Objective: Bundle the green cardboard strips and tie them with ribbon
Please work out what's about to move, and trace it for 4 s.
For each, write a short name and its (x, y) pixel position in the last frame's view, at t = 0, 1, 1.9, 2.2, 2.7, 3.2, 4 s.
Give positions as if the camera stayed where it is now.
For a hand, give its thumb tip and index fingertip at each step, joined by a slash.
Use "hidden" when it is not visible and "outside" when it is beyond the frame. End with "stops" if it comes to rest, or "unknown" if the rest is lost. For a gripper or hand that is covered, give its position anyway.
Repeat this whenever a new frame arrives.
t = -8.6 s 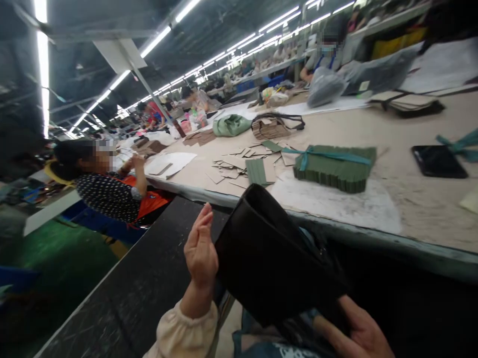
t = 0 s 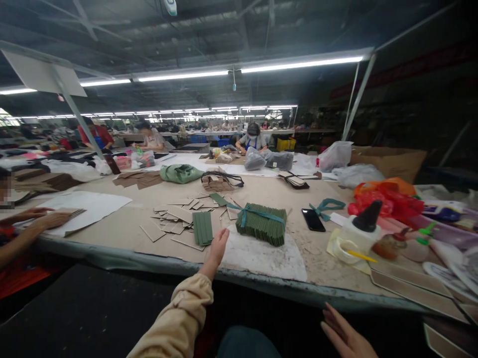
stack of green cardboard strips: (262, 223) (262, 218) (241, 208) stops
teal ribbon: (258, 215) (258, 215) (250, 212) (251, 214) (253, 214) (251, 207) (255, 215)
left hand: (229, 231)/(229, 230) (246, 210)/(248, 210) unknown
right hand: (324, 313)/(319, 296) (267, 210)/(267, 204) (245, 203)/(247, 207) (246, 202)/(249, 204) (248, 200)/(252, 201) (244, 199)/(246, 202) (255, 213)/(257, 214)

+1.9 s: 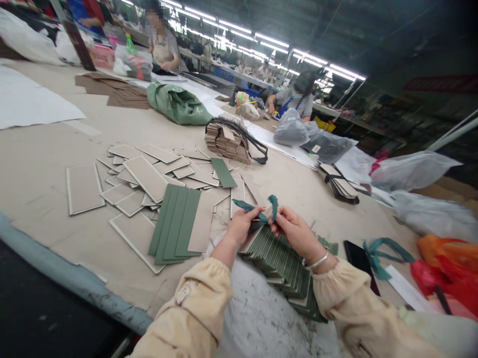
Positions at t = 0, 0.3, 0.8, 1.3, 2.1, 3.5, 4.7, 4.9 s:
teal ribbon: (264, 215) (264, 215) (267, 218) (270, 207) (268, 217) (265, 204) (261, 207) (261, 210)
right hand: (275, 212)/(275, 219) (277, 209)/(278, 214) (283, 209)/(287, 211) (274, 203)/(275, 207) (279, 231)/(281, 233) (279, 204)/(276, 201) (266, 205)/(265, 213) (260, 214)/(267, 222)

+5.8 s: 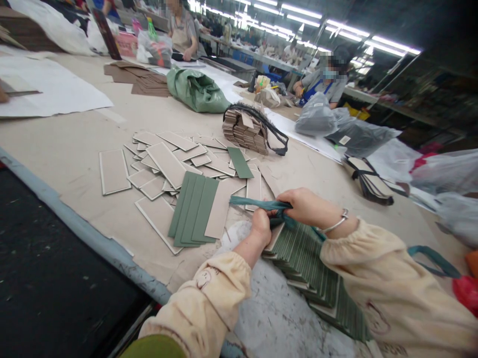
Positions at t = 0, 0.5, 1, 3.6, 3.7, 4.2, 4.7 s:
stack of green cardboard strips: (311, 271) (306, 265) (314, 264) (302, 258) (304, 254) (308, 252) (308, 252)
teal ribbon: (278, 209) (272, 202) (288, 213) (290, 232) (291, 234) (276, 211) (272, 209)
left hand: (269, 201)/(273, 208) (278, 213)/(279, 209) (264, 204)/(264, 202) (270, 212)/(280, 206) (271, 213)/(280, 206) (280, 211)/(285, 213) (262, 196)/(264, 193)
right hand: (286, 210)/(278, 211) (281, 204)/(279, 206) (301, 208)/(292, 207) unknown

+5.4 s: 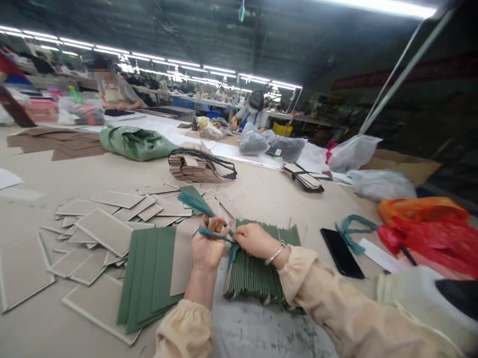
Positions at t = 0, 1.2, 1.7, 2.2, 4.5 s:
teal ribbon: (228, 239) (231, 240) (228, 252) (228, 248) hidden
left hand: (204, 219)/(208, 214) (233, 246)/(236, 235) (227, 237)/(233, 236) (227, 236)/(227, 238) unknown
right hand: (237, 235)/(237, 245) (226, 233)/(236, 245) (238, 241)/(229, 243) (236, 235)/(231, 238) unknown

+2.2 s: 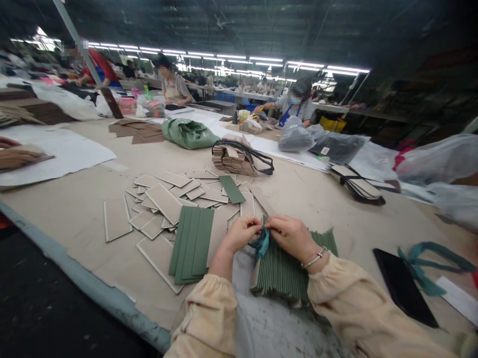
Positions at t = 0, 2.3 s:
teal ribbon: (262, 240) outside

